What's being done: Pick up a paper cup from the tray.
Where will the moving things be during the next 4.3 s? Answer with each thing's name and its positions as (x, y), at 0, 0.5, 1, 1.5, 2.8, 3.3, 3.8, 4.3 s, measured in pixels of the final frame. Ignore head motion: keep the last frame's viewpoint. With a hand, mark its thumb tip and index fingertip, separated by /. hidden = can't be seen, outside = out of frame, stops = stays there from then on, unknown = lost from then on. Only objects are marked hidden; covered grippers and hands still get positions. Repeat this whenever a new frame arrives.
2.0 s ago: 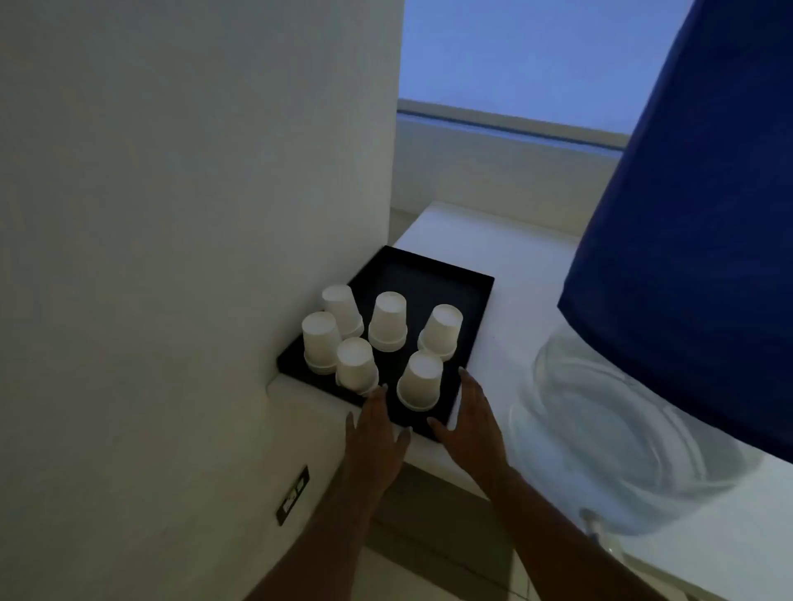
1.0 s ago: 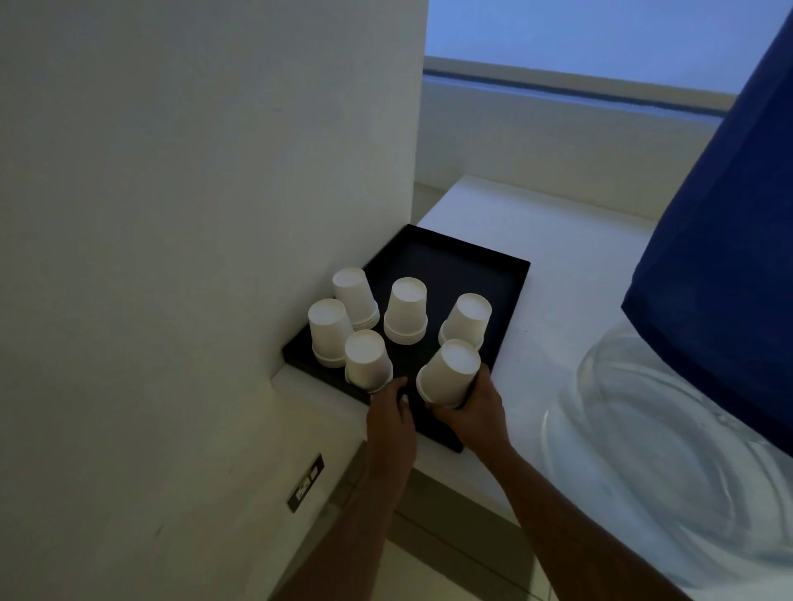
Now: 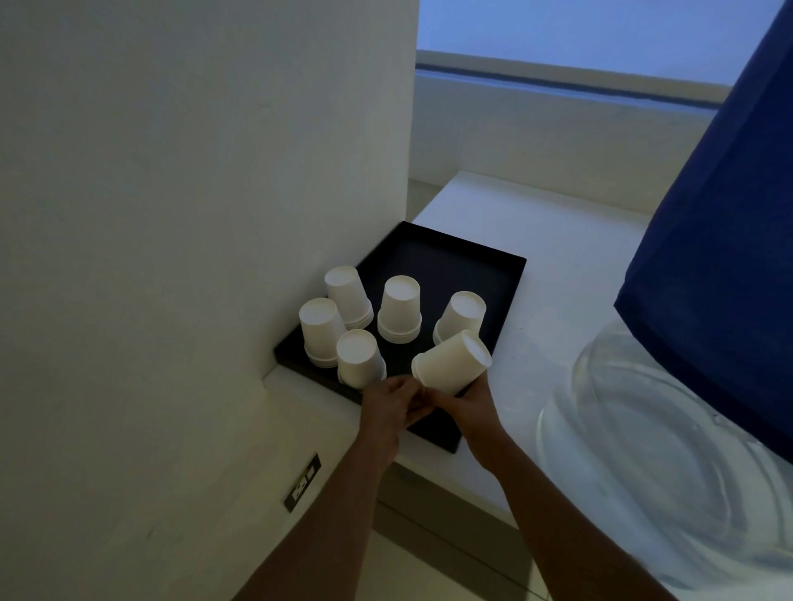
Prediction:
white paper cup: (452, 363) (454, 362) (455, 361) (444, 366) (469, 347) (473, 353) (491, 375) (526, 514)
left hand: (419, 381)/(427, 383) (426, 382)/(430, 385) (419, 376)/(421, 374) (422, 368)/(421, 361) (407, 390)/(411, 387) (417, 396)/(415, 395) (461, 375)/(454, 368) (483, 485)/(487, 442)
right hand: (420, 396)/(456, 352) (420, 391)/(466, 354) (425, 385)/(488, 339) (417, 376)/(440, 337) (450, 372)/(471, 325) (451, 376)/(474, 330) (481, 387)/(517, 351) (480, 538)/(528, 479)

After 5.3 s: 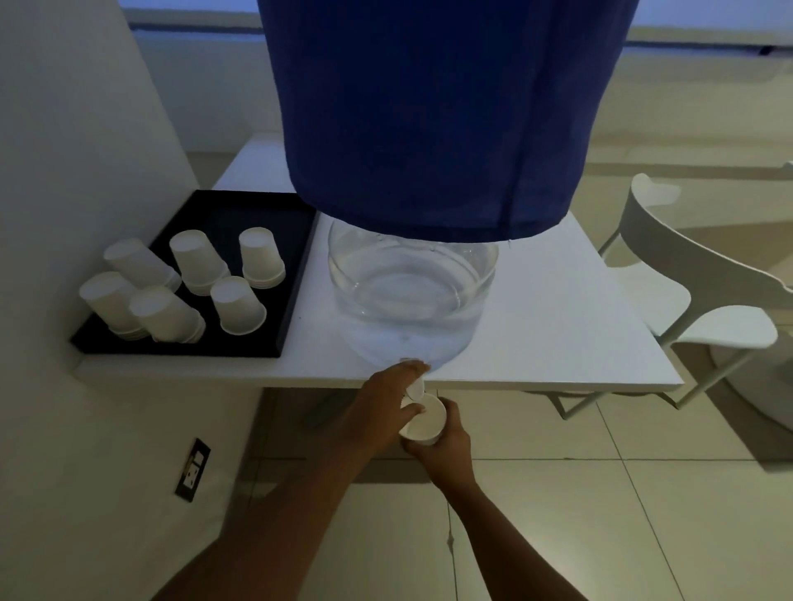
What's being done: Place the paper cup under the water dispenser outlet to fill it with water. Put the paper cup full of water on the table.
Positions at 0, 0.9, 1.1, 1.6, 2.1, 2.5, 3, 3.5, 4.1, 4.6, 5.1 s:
white paper cup: (424, 419) (416, 404) (416, 404) (413, 404) (415, 404) (416, 405) (417, 410) (423, 413) (501, 428) (573, 354) (557, 319)
white dispenser tap lever: (415, 385) (417, 375) (418, 373) (416, 366) (416, 366) (417, 371) (417, 379) stops
left hand: (427, 406)/(427, 357) (419, 383)/(422, 359) (419, 375)/(421, 360) (414, 367)/(417, 358) (413, 365)/(417, 357) (416, 376)/(419, 358) (418, 383)/(424, 359) (415, 401)/(423, 359) (499, 470)/(479, 413) (575, 392)/(551, 339) (559, 348)/(537, 309)
right hand: (395, 437)/(425, 398) (389, 421)/(419, 383) (387, 421)/(418, 383) (385, 421)/(417, 382) (386, 420)/(418, 381) (388, 422)/(418, 384) (388, 425)/(417, 386) (390, 427)/(419, 390) (474, 444)/(510, 406) (547, 363)/(587, 335) (534, 325)/(569, 303)

